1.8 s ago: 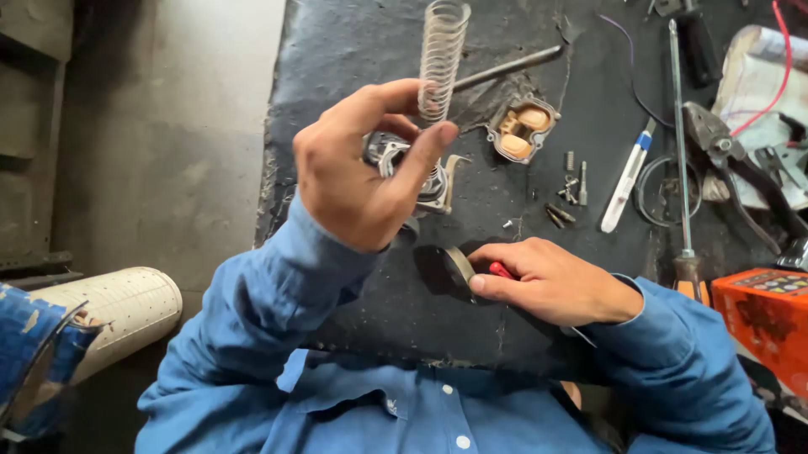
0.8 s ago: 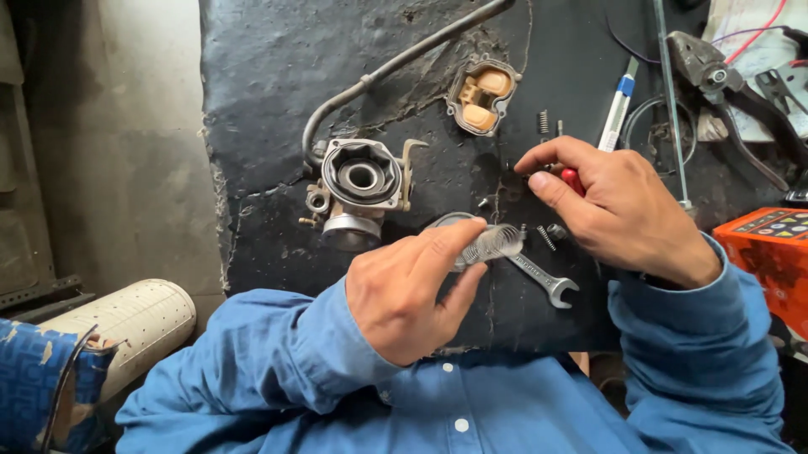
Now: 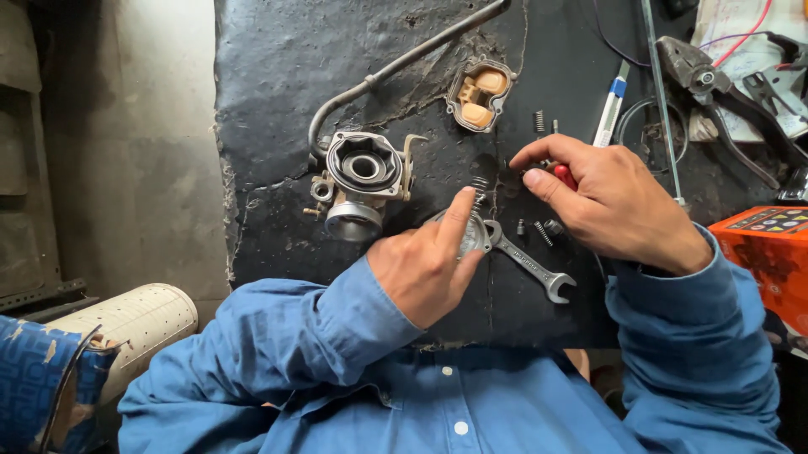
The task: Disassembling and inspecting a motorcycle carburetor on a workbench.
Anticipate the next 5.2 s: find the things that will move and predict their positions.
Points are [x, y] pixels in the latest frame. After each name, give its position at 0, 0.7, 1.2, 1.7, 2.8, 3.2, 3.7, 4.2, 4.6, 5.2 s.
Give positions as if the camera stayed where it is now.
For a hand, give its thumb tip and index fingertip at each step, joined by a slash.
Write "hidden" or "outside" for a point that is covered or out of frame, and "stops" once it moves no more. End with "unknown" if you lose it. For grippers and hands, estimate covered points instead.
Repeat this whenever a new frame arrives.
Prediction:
long coil spring: [475, 221] [449, 236] [449, 236] [448, 236] [562, 24] [523, 33] stops
round metal carburetor top cover: [470, 236] [470, 236] [439, 240] [441, 240] [555, 25] [522, 32] stops
small red screwdriver: [568, 183] [519, 194] [513, 225] [512, 222] [623, 25] outside outside outside [805, 40] [784, 51]
float bowl with tan floats: [480, 95] [480, 95] [480, 95] [480, 95] [480, 95] [468, 84] [572, 89] [536, 69] [527, 103] [527, 103]
left hand: [478, 258]/[465, 187] [412, 211]/[383, 180] [390, 193]/[363, 159] [384, 206]/[355, 168] [427, 132]/[465, 25] [450, 118]/[454, 50] [579, 118]/[564, 56] [501, 103]/[544, 18] [398, 77]/[422, 69] [465, 33]/[464, 19]
right hand: [530, 179]/[521, 163] [483, 201]/[479, 178] [470, 237]/[473, 217] [468, 233]/[478, 219] [586, 30]/[596, 33] outside outside outside outside [720, 7]/outside

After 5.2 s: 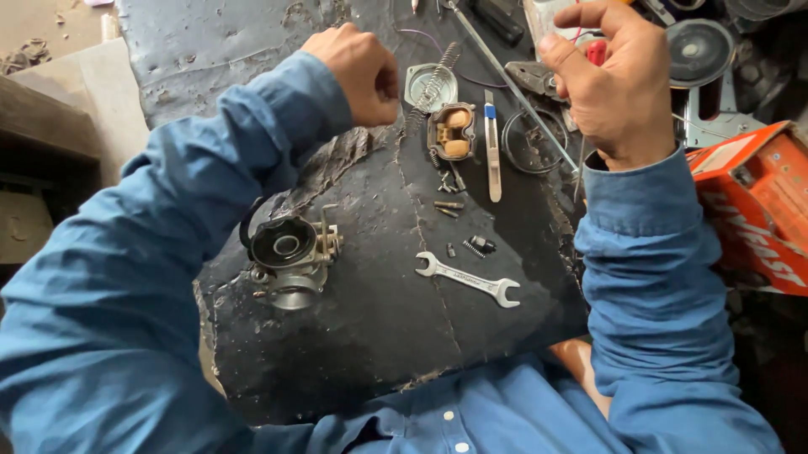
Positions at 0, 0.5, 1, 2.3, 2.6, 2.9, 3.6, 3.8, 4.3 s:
small red screwdriver: [595, 57] [583, 78] [486, 265] [383, 350] stops
carburetor body with hose: [290, 257] [290, 257] [264, 267] [295, 298] [298, 295] [297, 295] [296, 289] [291, 288] [286, 289]
black diaphragm slide: [284, 243] [284, 243] [267, 258] [317, 293] [322, 291] [344, 278] [428, 159] [482, 100] [508, 101]
left hand: [387, 106]/[386, 97] [303, 117]/[313, 30] [313, 303]/[269, 232] [333, 325]/[283, 266] [334, 320]/[282, 267] [332, 323]/[281, 267] [332, 323]/[279, 266] [330, 324]/[275, 264] [325, 317]/[269, 265]
right hand: [545, 42]/[554, 27] [539, 85]/[530, 72] [440, 228]/[428, 242] [359, 309]/[332, 298] [362, 304]/[337, 294] [381, 283]/[374, 280] [469, 148]/[472, 152] [516, 98]/[519, 103] [530, 92]/[529, 98]

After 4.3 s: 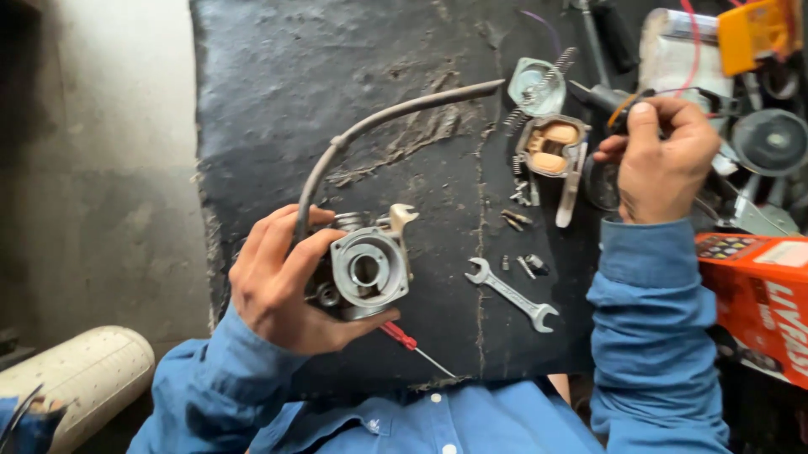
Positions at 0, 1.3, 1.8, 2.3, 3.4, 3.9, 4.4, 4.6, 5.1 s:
carburetor body with hose: [366, 269] [364, 250] [367, 230] [361, 214] [362, 240] [348, 252] [320, 248] [322, 251] [319, 240]
black diaphragm slide: [619, 106] hidden hidden [591, 85] [601, 118] stops
white cloth rag: hidden hidden hidden hidden hidden hidden hidden [476, 373] [372, 388]
left hand: [383, 300]/[339, 230] [391, 282]/[340, 218] [391, 266]/[345, 200] [390, 260]/[343, 187] [382, 272]/[330, 202] [374, 292]/[326, 216] [349, 264]/[299, 213] [345, 258]/[306, 219] [319, 250]/[315, 221]

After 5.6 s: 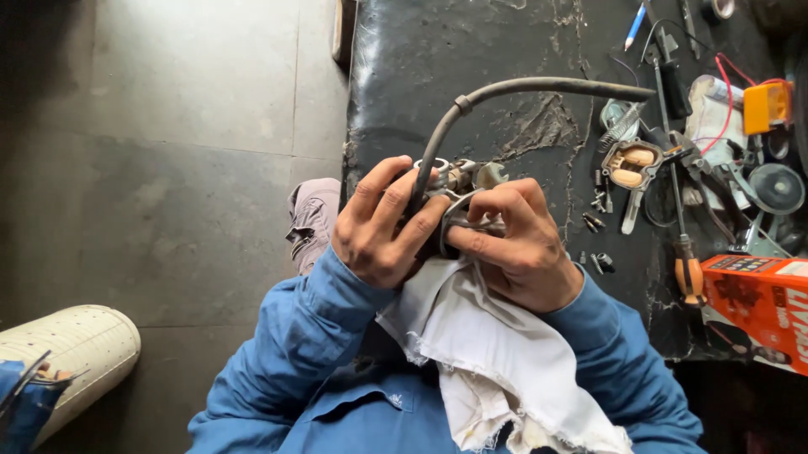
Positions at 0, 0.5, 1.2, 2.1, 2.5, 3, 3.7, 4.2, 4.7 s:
carburetor body with hose: [448, 208] [451, 206] [458, 208] [452, 206] [481, 216] [477, 209] [478, 195] stops
white cloth rag: [492, 353] [495, 348] [490, 355] [488, 338] [485, 318] [496, 297] [499, 275] [507, 289] [680, 296]
left hand: [428, 217]/[438, 189] [431, 210]/[443, 187] [434, 206]/[449, 186] [461, 219]/[440, 174] [501, 262]/[465, 171] [498, 264]/[464, 174] [495, 244]/[448, 144] [495, 254]/[465, 155] [493, 253]/[464, 158]
right hand: [464, 252]/[450, 231] [472, 223]/[472, 205] [488, 263]/[475, 225] [557, 296]/[538, 274] [535, 275]/[523, 259] [510, 263]/[526, 254] [518, 269]/[532, 240] [518, 335]/[523, 251] [531, 326]/[548, 299]

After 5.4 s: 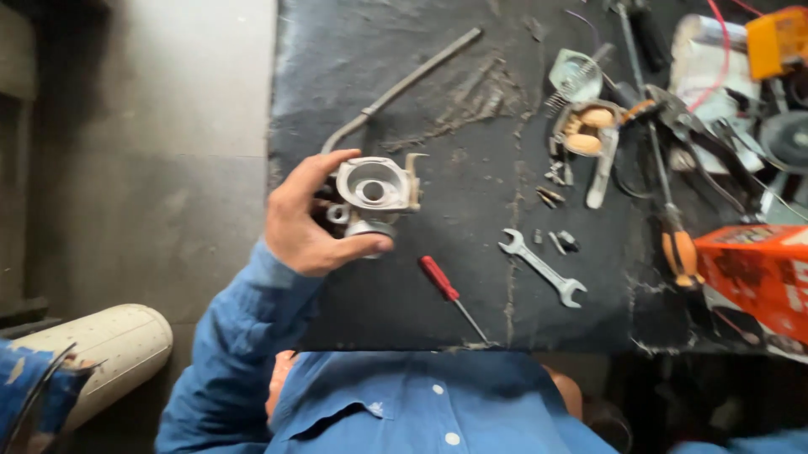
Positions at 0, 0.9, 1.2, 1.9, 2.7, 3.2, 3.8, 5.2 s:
carburetor body with hose: [372, 193] [359, 213] [365, 200] [377, 222] [361, 192] [362, 189] [366, 190] [359, 188]
long screwdriver with orange and black handle: [655, 145] [661, 179] [702, 229] [684, 184] [510, 322] [487, 323] [488, 321] hidden
left hand: [389, 242]/[354, 152] [359, 249]/[353, 165] [368, 245]/[361, 158] [370, 263]/[379, 185] [334, 214]/[344, 150] [371, 220]/[355, 161] [380, 219]/[358, 168] [386, 212]/[355, 188]

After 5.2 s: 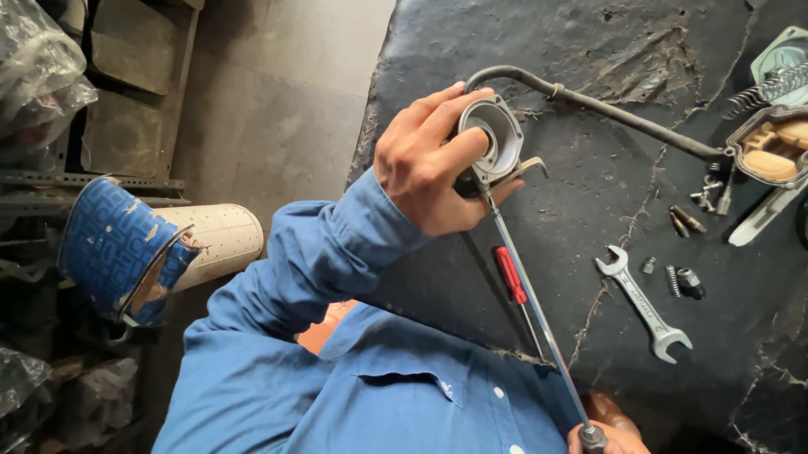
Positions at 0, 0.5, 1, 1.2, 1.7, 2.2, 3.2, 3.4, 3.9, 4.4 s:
left hand: [504, 180]/[484, 143] [507, 170]/[482, 142] [510, 171]/[486, 136] [513, 170]/[491, 128] [514, 171]/[484, 133] [518, 168]/[493, 128] [517, 161]/[481, 146] [518, 161]/[480, 147] [521, 164]/[480, 147] [509, 172]/[485, 136]

